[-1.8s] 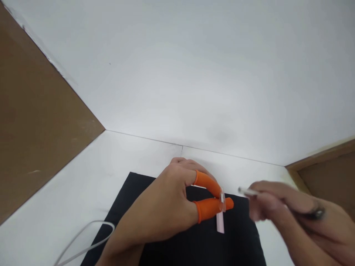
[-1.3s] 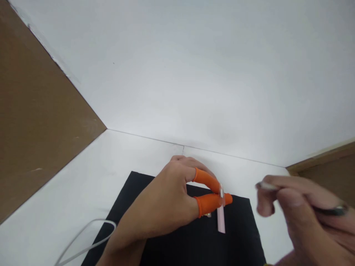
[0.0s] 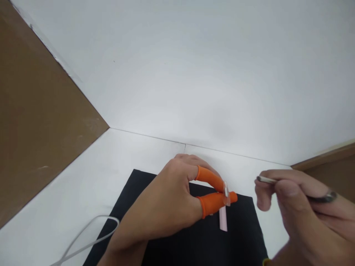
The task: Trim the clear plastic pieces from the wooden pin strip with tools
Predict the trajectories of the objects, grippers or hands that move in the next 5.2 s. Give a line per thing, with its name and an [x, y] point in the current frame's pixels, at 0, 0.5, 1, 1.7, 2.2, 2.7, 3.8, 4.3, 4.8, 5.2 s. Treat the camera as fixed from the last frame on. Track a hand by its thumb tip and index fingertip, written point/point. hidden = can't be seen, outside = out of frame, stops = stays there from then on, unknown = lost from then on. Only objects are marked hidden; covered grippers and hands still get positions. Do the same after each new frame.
slim metal hand tool: [286, 186] [276, 185] [262, 197] [283, 184] [281, 183] [284, 185] hidden hidden hidden [269, 235]
left hand: [232, 200]/[226, 201] [230, 196]/[226, 196] [227, 194]/[226, 194] [228, 195]/[222, 195] [225, 197]/[223, 196] [226, 196]/[223, 197] [231, 199]/[224, 198] stops
right hand: [269, 184]/[256, 189] [261, 184]/[250, 188] [251, 193]/[241, 190] [264, 182]/[267, 173] [261, 178]/[265, 169] [264, 183]/[265, 173] unknown

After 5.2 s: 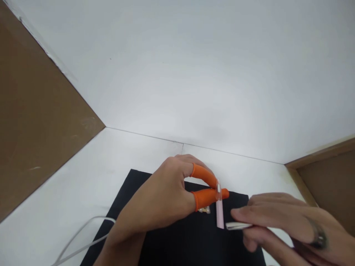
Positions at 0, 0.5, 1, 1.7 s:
slim metal hand tool: [261, 229] [261, 225] [252, 221] [270, 185]
right hand: [250, 221]/[239, 212] [246, 210]/[237, 203] [248, 215]/[235, 207] [256, 184]/[249, 178]

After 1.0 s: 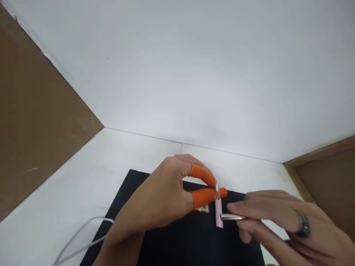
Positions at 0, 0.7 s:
slim metal hand tool: [250, 219] [268, 184]
right hand: [246, 214]/[233, 206] [254, 183]/[247, 177]

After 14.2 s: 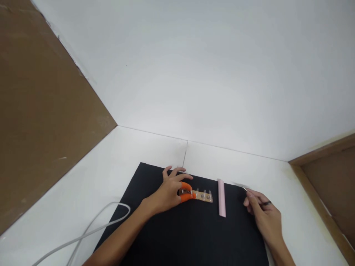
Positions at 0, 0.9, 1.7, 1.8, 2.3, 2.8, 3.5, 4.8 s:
slim metal hand tool: [246, 189] [246, 194] [246, 195] [245, 195] [245, 195] [245, 195] [243, 206] [245, 215]
clear plastic nail tip on peg: hidden [196, 193] [196, 193] [196, 193] [196, 193] [198, 193] [207, 192] [218, 192]
left hand: [191, 196]/[190, 195] [192, 200]/[190, 191] [193, 196]/[193, 194] [194, 199]/[194, 193] [200, 200]/[198, 190] [200, 200]/[198, 193] [209, 203]/[208, 189] [224, 206]/[222, 186]
right hand: [247, 191]/[246, 192] [242, 192]/[241, 193] [240, 193]/[240, 194] [240, 193]/[240, 194] [240, 193]/[240, 194] [240, 193]/[240, 194] [240, 203]/[235, 201] [245, 213]/[237, 220]

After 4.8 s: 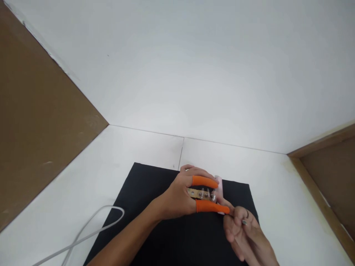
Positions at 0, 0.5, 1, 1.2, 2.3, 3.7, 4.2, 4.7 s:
slim metal hand tool: [244, 221] [244, 222] [240, 224] [236, 213] [250, 175] [265, 233] hidden hidden
clear plastic nail tip on peg: [214, 197] [210, 195] [212, 197] [210, 191] [211, 177] [210, 177] [211, 181] [211, 184]
left hand: [220, 212]/[218, 190] [219, 204]/[217, 195] [217, 203]/[214, 200] [216, 198]/[211, 195] [221, 188]/[211, 184] [222, 188]/[212, 185] [223, 194]/[211, 192] [218, 196]/[211, 194]
right hand: [243, 219]/[235, 226] [244, 221]/[235, 229] [241, 222]/[230, 229] [237, 214]/[227, 212] [241, 176]/[235, 168] [254, 218]/[242, 206] unknown

